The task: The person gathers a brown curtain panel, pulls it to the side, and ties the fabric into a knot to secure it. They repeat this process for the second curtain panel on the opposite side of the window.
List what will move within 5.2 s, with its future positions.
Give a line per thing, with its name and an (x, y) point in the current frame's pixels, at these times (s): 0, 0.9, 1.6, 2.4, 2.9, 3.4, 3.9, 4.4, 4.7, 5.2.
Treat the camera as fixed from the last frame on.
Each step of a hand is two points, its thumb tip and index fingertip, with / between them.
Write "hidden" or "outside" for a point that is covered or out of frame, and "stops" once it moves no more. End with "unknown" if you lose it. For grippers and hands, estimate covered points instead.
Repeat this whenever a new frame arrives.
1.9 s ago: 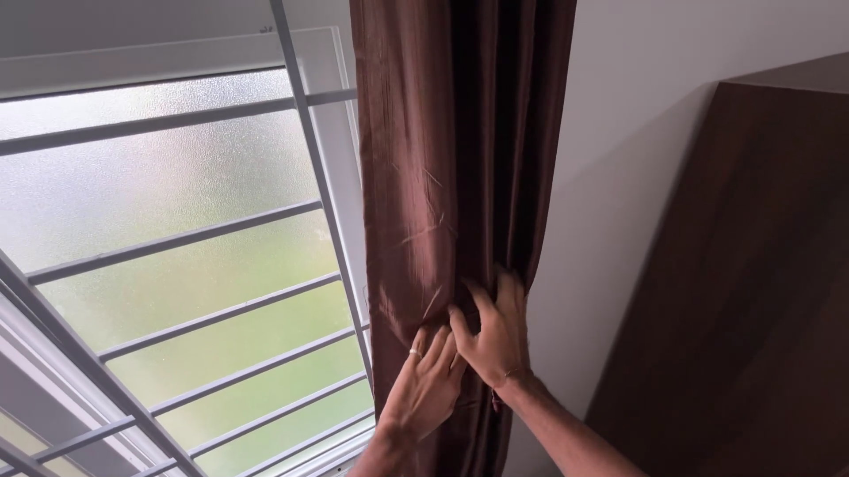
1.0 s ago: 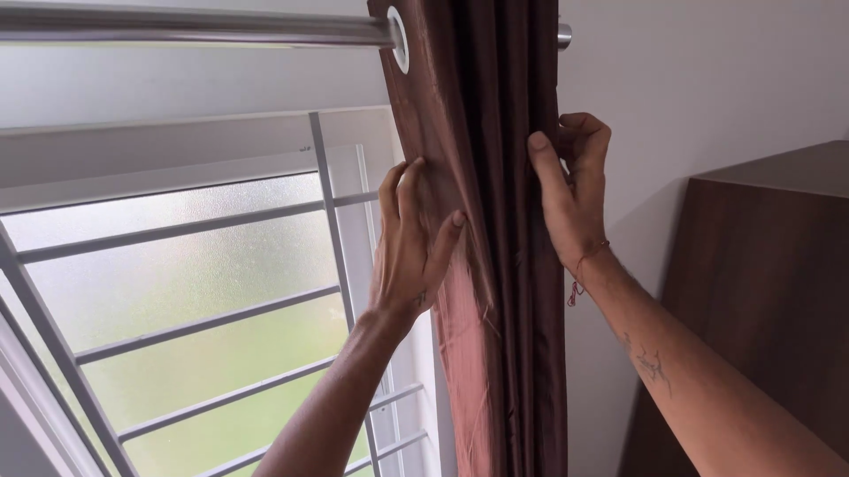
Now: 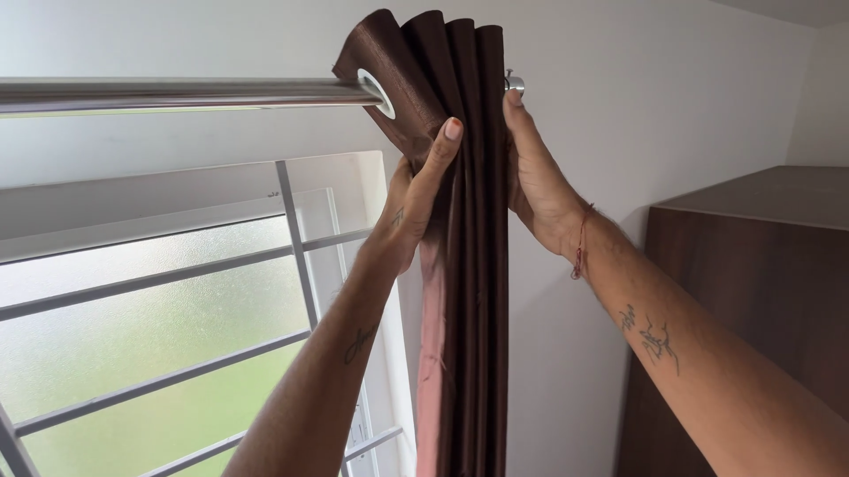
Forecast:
brown curtain panel: (462, 232) (461, 231) (483, 236) (472, 248) (478, 251) (494, 260) (464, 160) (453, 203) (449, 210) (432, 197)
left hand: (447, 136)/(446, 150) (449, 154)/(416, 146) (466, 162)/(426, 166) (458, 182)/(412, 178) (480, 193)/(423, 182) (482, 199)/(399, 159) (509, 249)/(511, 171) (502, 271)/(494, 238) (504, 267)/(516, 206) (523, 263)/(504, 206)
right hand: (518, 96)/(480, 116) (464, 133)/(475, 122) (485, 153)/(489, 141) (475, 171)/(461, 175) (468, 168)/(468, 167) (473, 170)/(545, 103) (532, 149)/(531, 131) (515, 147)/(526, 125) (473, 166)/(490, 132) (402, 211)/(444, 157)

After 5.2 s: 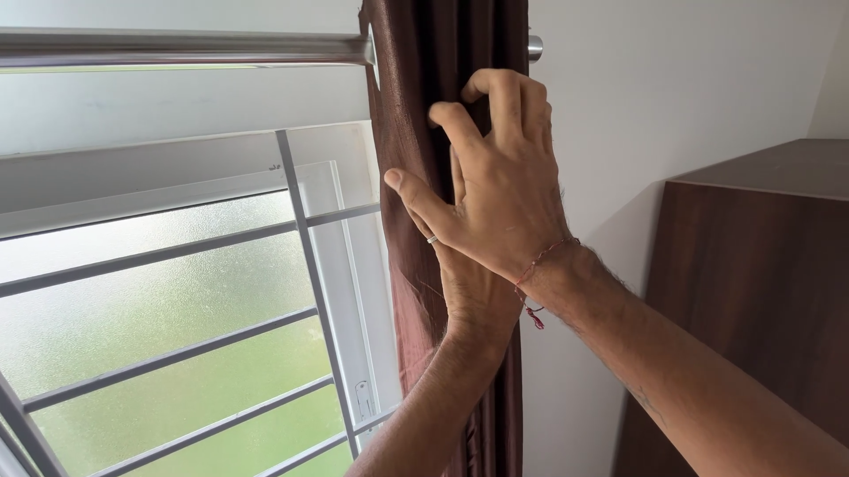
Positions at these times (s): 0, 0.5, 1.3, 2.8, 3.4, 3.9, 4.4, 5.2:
brown curtain panel: (427, 166) (424, 176) (407, 251) (413, 296) (419, 277) (420, 288) (421, 300) (426, 309)
left hand: (523, 238)/(504, 176) (491, 259)/(479, 215) (452, 300)/(453, 307) (450, 349)/(452, 356) (453, 371)/(449, 366) (450, 390)/(450, 386) (454, 395)/(452, 388) (456, 439)/(450, 430)
right hand: (395, 178)/(441, 119) (396, 207)/(443, 145) (405, 201)/(450, 234) (416, 273)/(448, 285) (415, 303)/(442, 322) (416, 328)/(441, 335) (415, 344)/(440, 348) (420, 369)/(444, 371)

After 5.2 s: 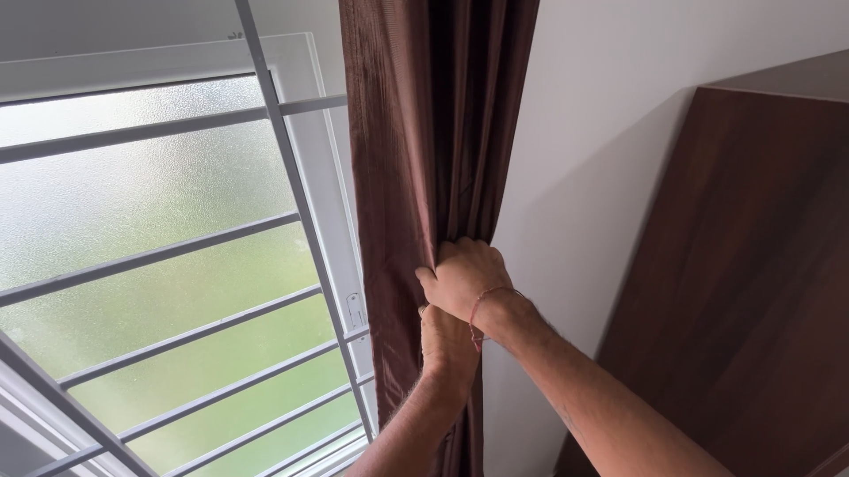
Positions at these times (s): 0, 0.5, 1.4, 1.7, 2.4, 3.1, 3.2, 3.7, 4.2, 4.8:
brown curtain panel: (431, 212) (428, 218) (422, 222) (417, 223) (422, 233) (427, 263) (430, 268) (430, 288) (429, 287) (462, 261)
left hand: (456, 338)/(451, 330) (446, 356)/(443, 348) (442, 374)/(442, 361) (442, 382)/(435, 364) (446, 419)/(442, 397) (450, 453)/(445, 453) (452, 462)/(450, 468) (465, 448)/(458, 433) (457, 455)/(452, 450) (413, 456)/outside
right hand: (423, 269)/(447, 273) (419, 299)/(443, 298) (412, 317)/(434, 319) (413, 317)/(434, 327) (417, 368)/(431, 368) (428, 385)/(442, 385) (431, 391)/(446, 389) (431, 392)/(440, 414) (429, 397)/(436, 430) (517, 406)/(509, 413)

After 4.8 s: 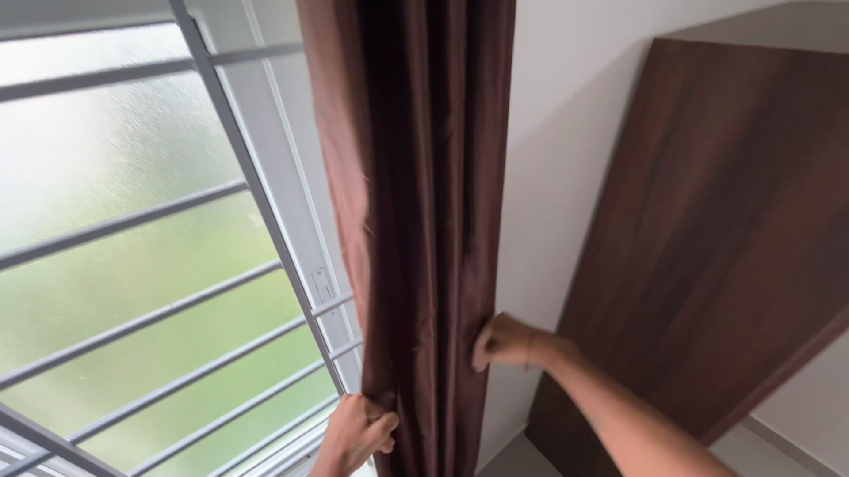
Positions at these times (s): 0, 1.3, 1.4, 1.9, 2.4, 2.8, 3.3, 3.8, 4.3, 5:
brown curtain panel: (422, 225) (408, 38) (406, 41) (381, 28) (392, 5) outside (369, 31) (373, 15) (391, 11) (413, 6)
left hand: (385, 415)/(381, 439) (337, 92)/(330, 96) (315, 92)/(314, 90) (303, 36)/(288, 17) (342, 9)/outside outside (357, 99)/(393, 121) (439, 189)/(451, 181) (431, 196)/(428, 183) (472, 200)/(459, 195)
right hand: (481, 359)/(475, 366) (466, 20)/(430, 44) (487, 12)/(430, 56) outside/(404, 5) outside outside (325, 67)/(340, 42) (324, 87)/(363, 57) (337, 88)/(355, 104) (339, 83)/(369, 89)

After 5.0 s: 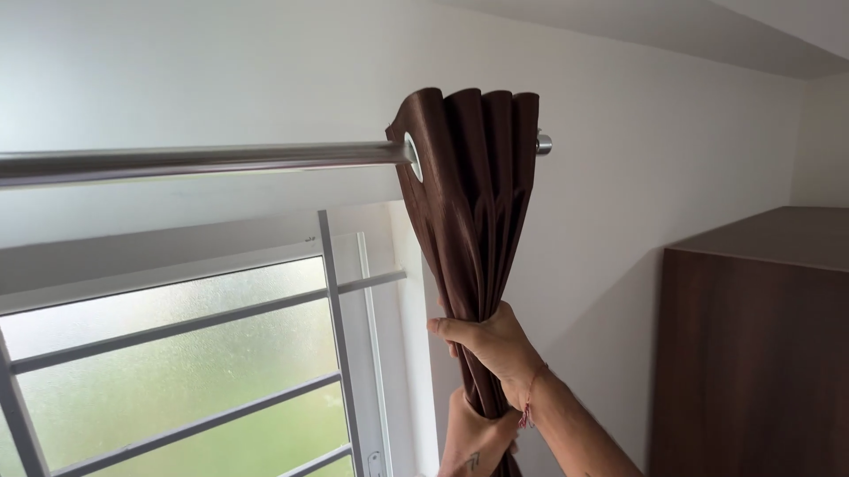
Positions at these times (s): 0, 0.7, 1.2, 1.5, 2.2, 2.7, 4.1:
brown curtain panel: (475, 272) (480, 284) (472, 300) (463, 334) (451, 395) (445, 443) (385, 473)
left hand: (529, 411)/(515, 406) (517, 419)/(508, 427) (516, 455)/(519, 446) outside outside outside outside
right hand: (430, 329)/(447, 328) (445, 329)/(455, 337) (434, 346)/(438, 337) (437, 426)/(428, 412) outside outside outside

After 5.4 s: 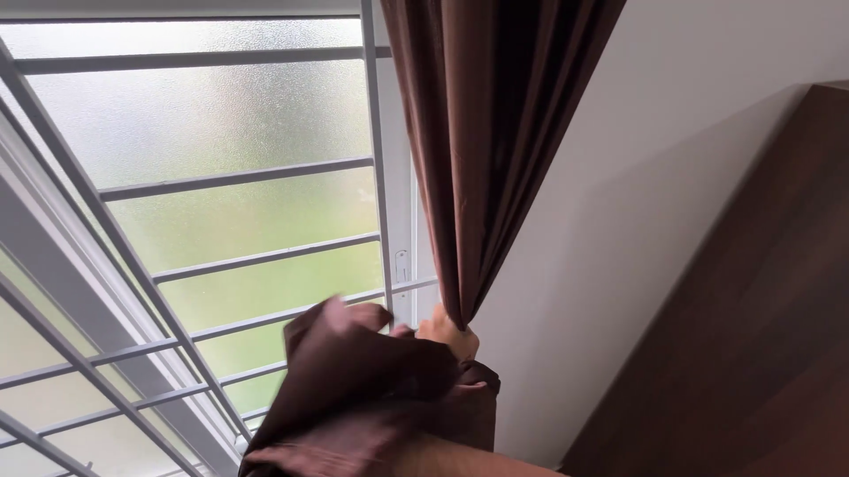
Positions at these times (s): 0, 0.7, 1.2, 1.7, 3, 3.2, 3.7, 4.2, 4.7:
brown curtain panel: (464, 252) (490, 241) (502, 238) (482, 257) (479, 292) (465, 290) (461, 289) (453, 302) (461, 308)
left hand: (464, 326)/(456, 312) (457, 345)/(455, 341) (451, 359)/(430, 337) (450, 352)/(442, 353) (461, 365)/(467, 361) (458, 364)/(456, 367) (441, 402)/(413, 348) (436, 391)/(427, 359) (450, 418)/(442, 381)
right hand: outside/(248, 472) (432, 317)/(436, 261) (465, 299)/(456, 277) (481, 360)/(444, 275) (464, 414)/(458, 391) (453, 407)/(454, 388) (489, 335)/(483, 343) (450, 442)/(449, 415) outside

